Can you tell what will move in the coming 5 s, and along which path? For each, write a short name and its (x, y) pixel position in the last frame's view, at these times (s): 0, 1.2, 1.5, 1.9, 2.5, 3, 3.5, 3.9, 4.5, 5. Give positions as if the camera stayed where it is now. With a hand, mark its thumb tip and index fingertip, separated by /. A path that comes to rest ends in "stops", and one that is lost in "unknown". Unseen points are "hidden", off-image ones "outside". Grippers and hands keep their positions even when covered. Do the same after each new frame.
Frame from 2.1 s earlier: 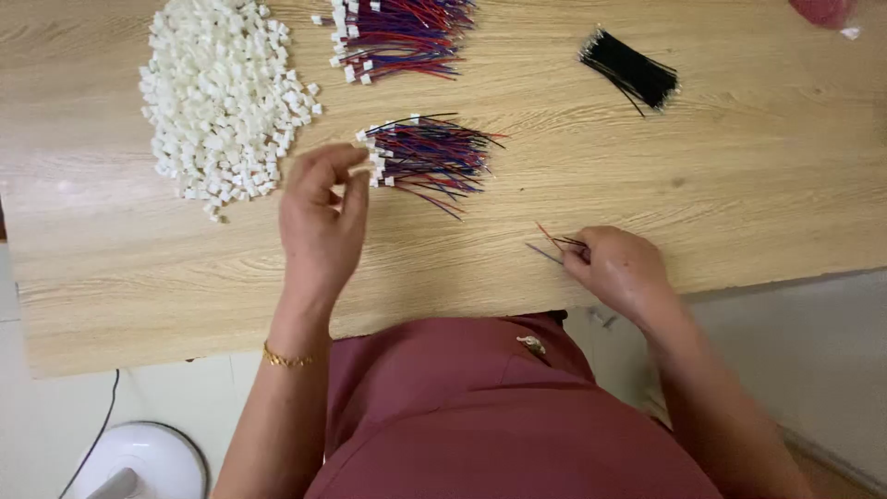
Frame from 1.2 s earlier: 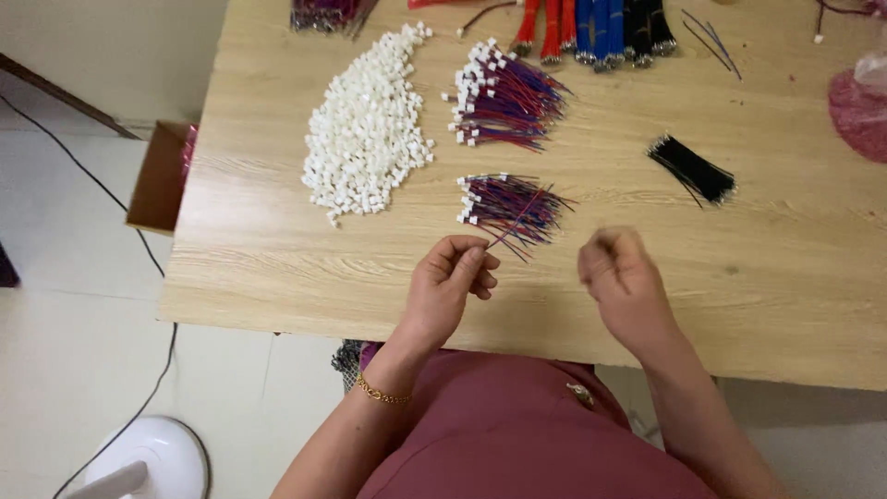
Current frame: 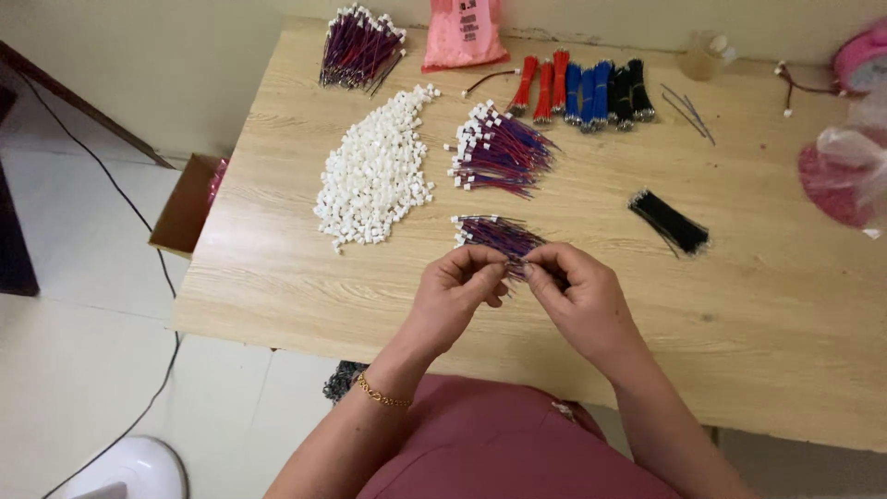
wires with white connector: (510, 270) (504, 259) (500, 258) (489, 224) hidden hidden hidden hidden hidden hidden
wires with white connector: hidden hidden hidden hidden (466, 175) (463, 163) (491, 181) (496, 195) (497, 202) (484, 207)
left hand: (500, 267)/(503, 258) (492, 250)/(500, 240) (491, 252)/(499, 243) (467, 220)/(471, 212) (450, 182)/(455, 176) (440, 170)/(452, 164) (478, 184)/(477, 171) (481, 194)/(485, 184) (484, 204)/(487, 195) (478, 207)/(480, 198)
right hand: (530, 269)/(525, 260) (514, 246)/(515, 247) (505, 245)/(506, 246) (550, 194)/(539, 199) (499, 210)/(492, 206) (512, 189)/(511, 182) (511, 186)/(510, 180) (507, 196)/(507, 190) (506, 198)/(508, 199) (489, 207)/(495, 205)

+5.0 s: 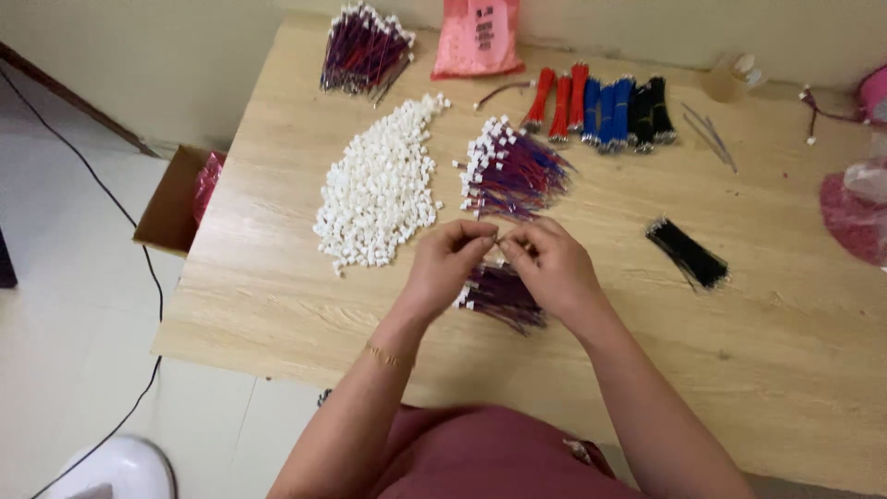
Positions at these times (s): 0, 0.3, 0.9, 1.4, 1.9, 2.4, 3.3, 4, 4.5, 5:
bunch of black wires: hidden hidden hidden hidden (657, 234) (681, 217) (679, 211) (629, 211) (532, 258) (534, 248)
pile of wires with white connectors: (500, 294) (497, 282) (491, 279) (500, 326) stops
left hand: (490, 241)/(492, 230) (471, 253)/(477, 238) (468, 250)/(463, 225) (476, 234)/(484, 211) (492, 256)/(503, 234) (485, 272)/(495, 249) (639, 311)/(654, 254) (581, 208)/(582, 181) (525, 217)/(556, 215) (515, 251)/(515, 252)
right hand: (504, 245)/(509, 242) (490, 308)/(520, 250) (503, 305)/(508, 267) (593, 257)/(604, 237) (650, 237)/(666, 232) (672, 221)/(684, 216) (682, 210)/(675, 227) (629, 219)/(615, 225) (538, 262)/(521, 249) (529, 250)/(528, 260)

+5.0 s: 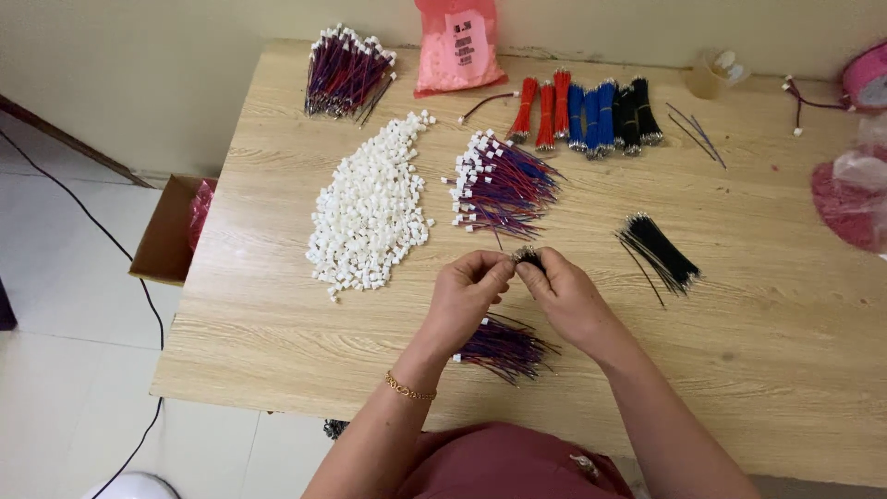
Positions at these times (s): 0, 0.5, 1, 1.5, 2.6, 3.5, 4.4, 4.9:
bunch of black wires: (529, 261) (534, 257) (555, 245) (558, 234) (551, 245) (607, 212) (561, 223) (551, 249)
wires with white connector: hidden hidden (480, 214) (491, 213) (522, 252) (500, 281) (514, 303) (514, 303)
wires with white connector: hidden hidden hidden hidden hidden hidden (496, 214) (519, 244)
left hand: (511, 265)/(511, 265) (503, 256)/(505, 261) (462, 228)/(459, 221) (467, 221)/(471, 213) (496, 251)/(501, 235) (469, 266)/(474, 259) (477, 200)/(482, 196) (508, 241)/(511, 227)
right hand: (525, 263)/(525, 273) (523, 259)/(525, 269) (543, 237)/(538, 250) (535, 242)/(539, 243) (526, 250)/(534, 253) (595, 207)/(584, 219) (536, 227)/(546, 235) (526, 248)/(527, 244)

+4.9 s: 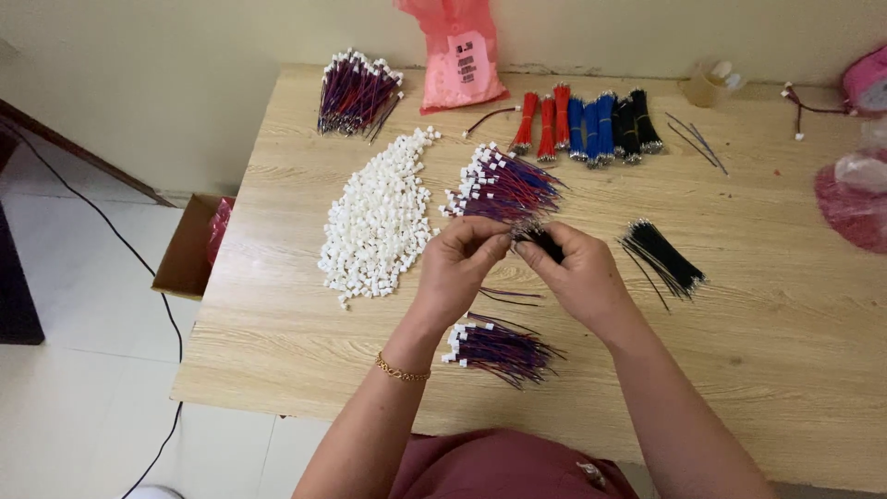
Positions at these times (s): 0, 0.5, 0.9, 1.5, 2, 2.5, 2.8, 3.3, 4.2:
bunch of black wires: (546, 244) (552, 244) (549, 244) (539, 250) (575, 236) (549, 248) (551, 241) stops
wires with white connector: (511, 236) (513, 240) (511, 242) (516, 249) (503, 287) (511, 291) stops
wires with white connector: hidden hidden hidden hidden (491, 245) (489, 243) (511, 225) (516, 246) (514, 249)
left hand: (505, 238)/(507, 225) (495, 240)/(503, 228) (494, 242)/(501, 226) (505, 249)/(508, 237) (476, 292)/(477, 281) (473, 257)/(471, 252) (497, 228)/(502, 217) (504, 247)/(508, 240) (502, 247)/(505, 245)
right hand: (521, 244)/(523, 240) (523, 240)/(528, 236) (523, 244)/(534, 245) (516, 247)/(527, 250) (562, 238)/(553, 247) (527, 250)/(532, 255) (527, 237)/(530, 246) (527, 251)/(526, 246) (527, 249)/(526, 240)

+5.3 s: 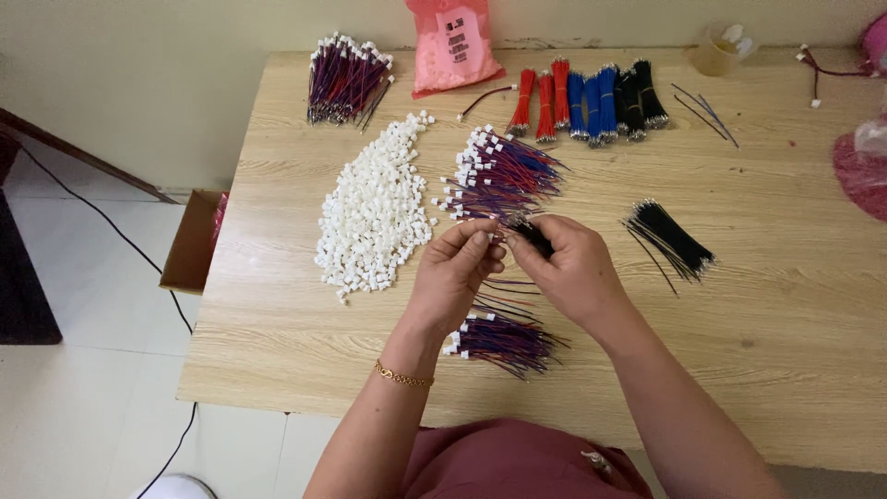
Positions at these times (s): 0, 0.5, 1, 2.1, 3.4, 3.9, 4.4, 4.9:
bunch of black wires: (534, 238) (523, 238) (587, 209) (557, 225) (543, 238) (537, 241) (566, 219) (550, 223)
wires with white connector: (500, 238) (503, 241) (498, 276) hidden hidden hidden hidden hidden
wires with white connector: hidden hidden hidden (519, 218) (504, 238) (509, 241) (510, 276) hidden
left hand: (483, 234)/(494, 225) (489, 241)/(496, 233) (468, 268)/(466, 261) (514, 219)/(505, 211) (492, 234)/(500, 216) (497, 238)/(502, 223) (487, 264)/(492, 255) (484, 223)/(482, 213)
right hand: (509, 240)/(513, 234) (509, 243)/(512, 240) (569, 211)/(563, 223) (542, 227)/(548, 239) (519, 242)/(524, 243) (519, 241)/(527, 241) (549, 221)/(548, 234) (541, 227)/(543, 242)

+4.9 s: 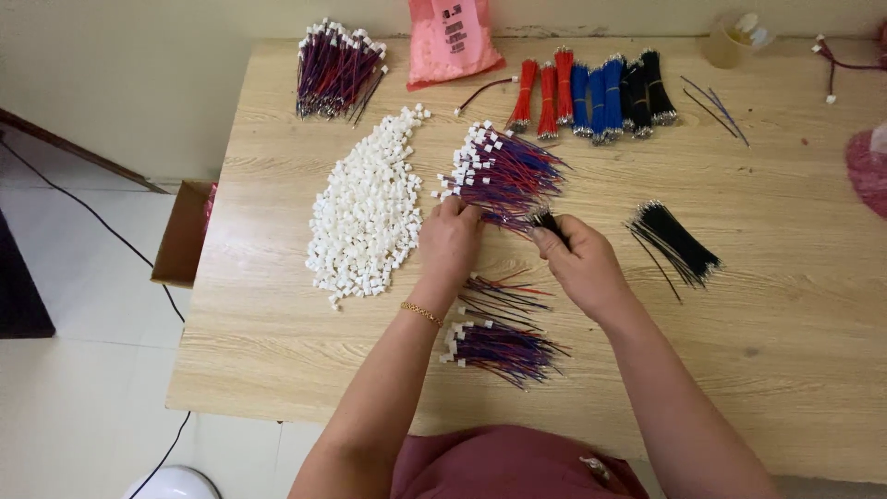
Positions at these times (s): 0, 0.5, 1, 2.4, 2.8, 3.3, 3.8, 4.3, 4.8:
bunch of black wires: (550, 227) (552, 233) (537, 257) (528, 248) (566, 233) (558, 232) (549, 233) (540, 244) (542, 256)
wires with white connector: (493, 219) (503, 228) (502, 256) (504, 241) (504, 275) hidden hidden hidden hidden
wires with white connector: hidden hidden hidden hidden hidden (494, 220) (499, 224) (501, 245) (504, 256)
left hand: (481, 222)/(478, 212) (487, 225)/(494, 216) (496, 250)/(496, 242) (492, 249)/(498, 238) (480, 273)/(483, 261) (474, 212)/(472, 206) (479, 212)/(482, 213) (492, 248)/(495, 230) (500, 253)/(500, 245)
right hand: (540, 232)/(542, 247) (534, 239)/(536, 245) (515, 258)/(516, 254) (506, 253)/(518, 247) (551, 243)/(543, 256) (538, 231)/(543, 242) (534, 237)/(531, 244) (521, 247)/(521, 249) (517, 260)/(518, 258)

